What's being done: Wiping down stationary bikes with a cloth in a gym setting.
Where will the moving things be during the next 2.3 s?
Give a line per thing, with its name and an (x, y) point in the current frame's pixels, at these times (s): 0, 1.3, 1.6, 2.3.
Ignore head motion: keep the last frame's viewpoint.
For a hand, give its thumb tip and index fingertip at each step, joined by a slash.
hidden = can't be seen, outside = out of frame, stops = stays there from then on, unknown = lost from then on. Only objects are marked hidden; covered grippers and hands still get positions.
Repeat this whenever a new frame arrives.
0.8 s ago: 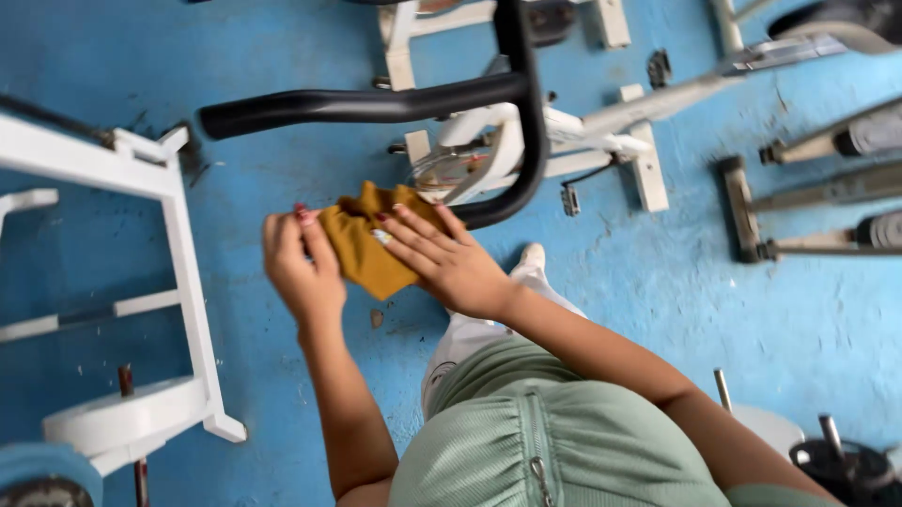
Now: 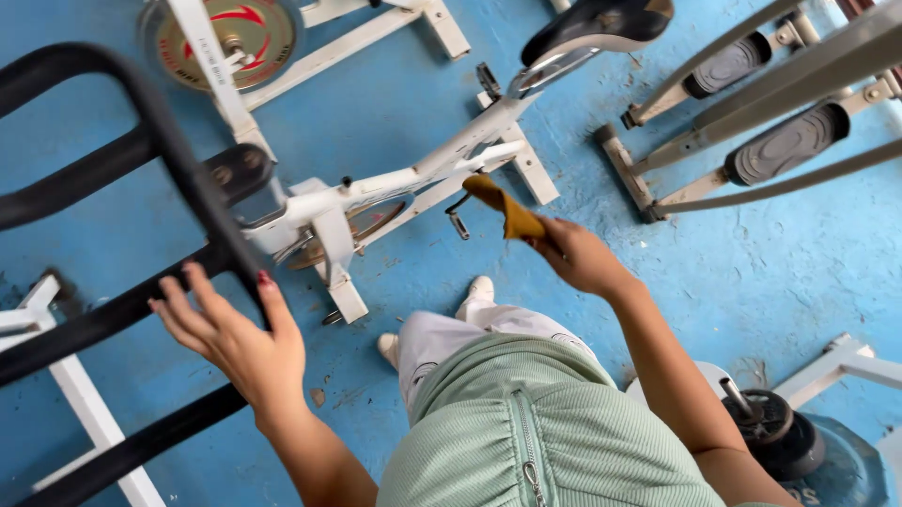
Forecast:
mustard yellow cloth: (507, 210) outside (552, 14) (533, 12)
right hand: (530, 243)/(521, 216) (514, 3)/outside (517, 19)/(520, 16) (522, 34)/(519, 7)

